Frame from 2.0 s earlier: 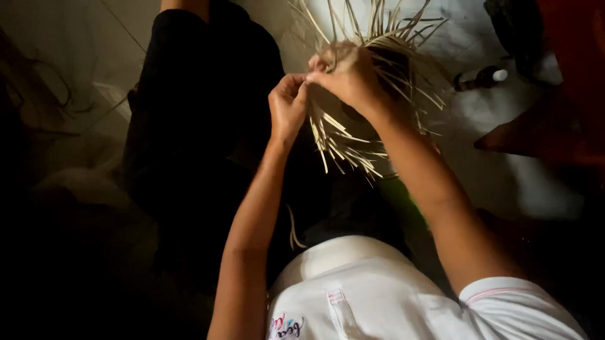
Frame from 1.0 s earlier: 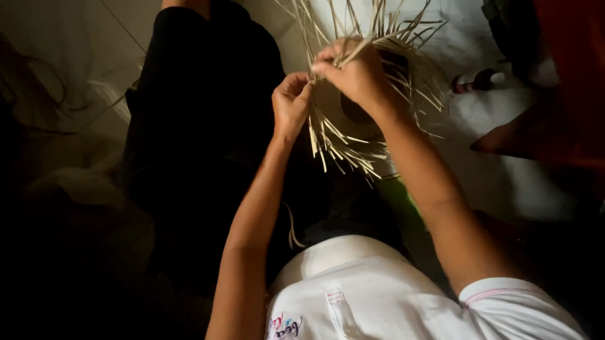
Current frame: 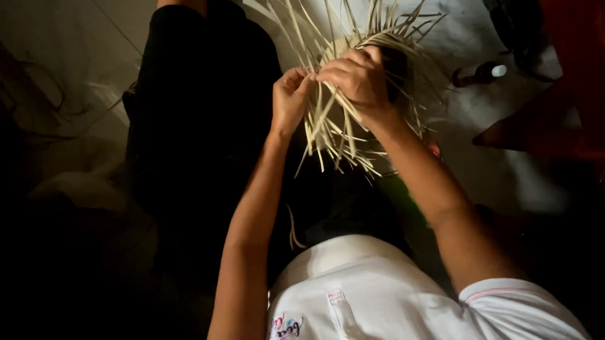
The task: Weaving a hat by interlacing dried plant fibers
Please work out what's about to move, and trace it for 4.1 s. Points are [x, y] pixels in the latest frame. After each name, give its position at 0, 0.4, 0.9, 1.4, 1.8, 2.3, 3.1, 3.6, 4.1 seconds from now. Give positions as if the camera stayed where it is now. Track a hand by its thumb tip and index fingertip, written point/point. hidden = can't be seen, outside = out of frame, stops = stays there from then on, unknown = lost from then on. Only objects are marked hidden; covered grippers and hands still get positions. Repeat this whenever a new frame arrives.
left hand: [313, 77]/[315, 76] [315, 78]/[315, 80] [321, 80]/[323, 76] [324, 79]/[323, 81] [324, 77]/[327, 78] [328, 80]/[330, 73] [337, 73]/[329, 70] [340, 72]/[327, 74] [339, 72]/[332, 71]
right hand: [314, 78]/[317, 77] [319, 73]/[326, 71] [324, 52]/[330, 53] [330, 46]/[335, 65] [338, 75]/[333, 78] [337, 65]/[346, 64] [348, 74]/[350, 80] [345, 65]/[353, 72] [349, 62]/[354, 64]

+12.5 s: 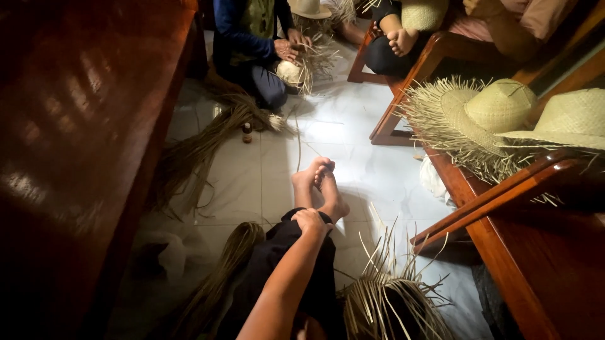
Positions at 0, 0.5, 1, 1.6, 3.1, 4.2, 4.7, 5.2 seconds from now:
partly woven straw hat: [392, 304] [392, 304] [392, 304] [386, 311] [382, 314] hidden [386, 308] [386, 308]

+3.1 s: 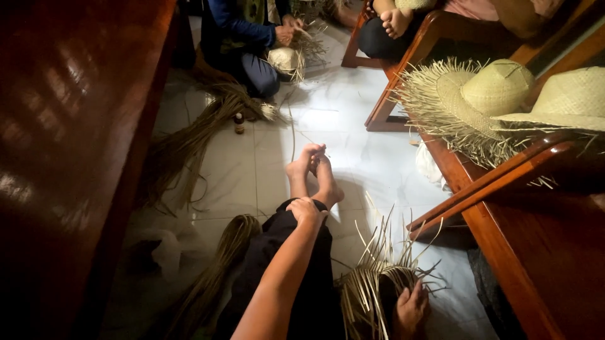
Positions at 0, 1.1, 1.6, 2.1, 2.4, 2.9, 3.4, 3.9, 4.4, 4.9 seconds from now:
partly woven straw hat: [381, 296] hidden [383, 293] [383, 293] [383, 293] [370, 284] [367, 287] [373, 281] [375, 281] [371, 286]
left hand: [330, 165]/[325, 149] [328, 162]/[323, 146] [330, 162]/[322, 145] [331, 166]/[325, 146] [334, 162]/[332, 147] [344, 253]/[341, 254] [356, 257]/[351, 254] [354, 257]/[346, 254] [355, 251]/[360, 251] [330, 250]/[359, 247]

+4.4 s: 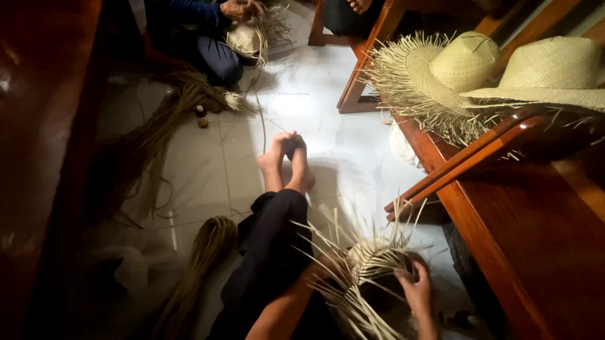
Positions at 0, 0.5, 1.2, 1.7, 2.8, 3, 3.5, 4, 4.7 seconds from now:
partly woven straw hat: [376, 278] [373, 283] [374, 274] [380, 270] [380, 290] [377, 286] [384, 278] [380, 276] [385, 278]
left hand: [352, 249]/[357, 247] [325, 256]/[355, 247] [305, 213]/[301, 206] [400, 253]/[401, 248] [391, 246]/[384, 240] [399, 238]/[402, 222] [407, 295]/[408, 292] [404, 329]/[412, 327] [407, 292]/[410, 287]
right hand: [398, 275]/[413, 264] [397, 282]/[407, 281] [400, 272]/[423, 256] [387, 233]/[388, 233] [404, 262]/[410, 250] [401, 274]/[401, 262] [410, 267]/[412, 264] [388, 271]/[393, 247] [401, 262]/[401, 254]

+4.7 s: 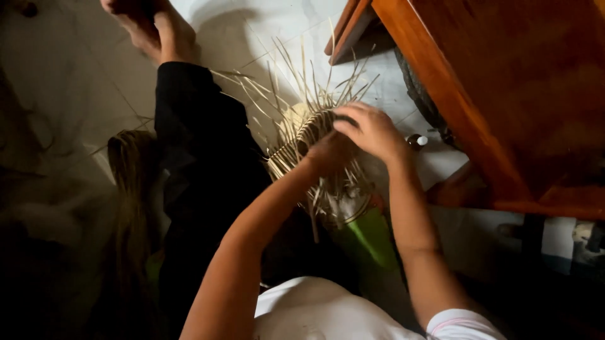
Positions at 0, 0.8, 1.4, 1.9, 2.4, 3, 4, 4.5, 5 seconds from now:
folded bundle of dried fibers: [130, 194] [130, 194] [130, 194] [130, 194] [130, 194] [130, 194] [130, 194] [87, 213] outside
left hand: [349, 152]/[351, 145] [267, 151]/[254, 137] [300, 131]/[289, 127] [295, 138]/[287, 143] [298, 130]/[290, 133] [190, 109]/[223, 103] [79, 186]/[82, 191] [148, 196]/[117, 181] [125, 229]/[96, 205]
right hand: [331, 129]/[330, 117] [314, 84]/[312, 97] [354, 108]/[362, 101] [350, 119]/[348, 110] [355, 120]/[360, 110] [369, 202]/[372, 203] [364, 208]/[365, 202] [331, 231]/[338, 226] [190, 186]/[187, 181]

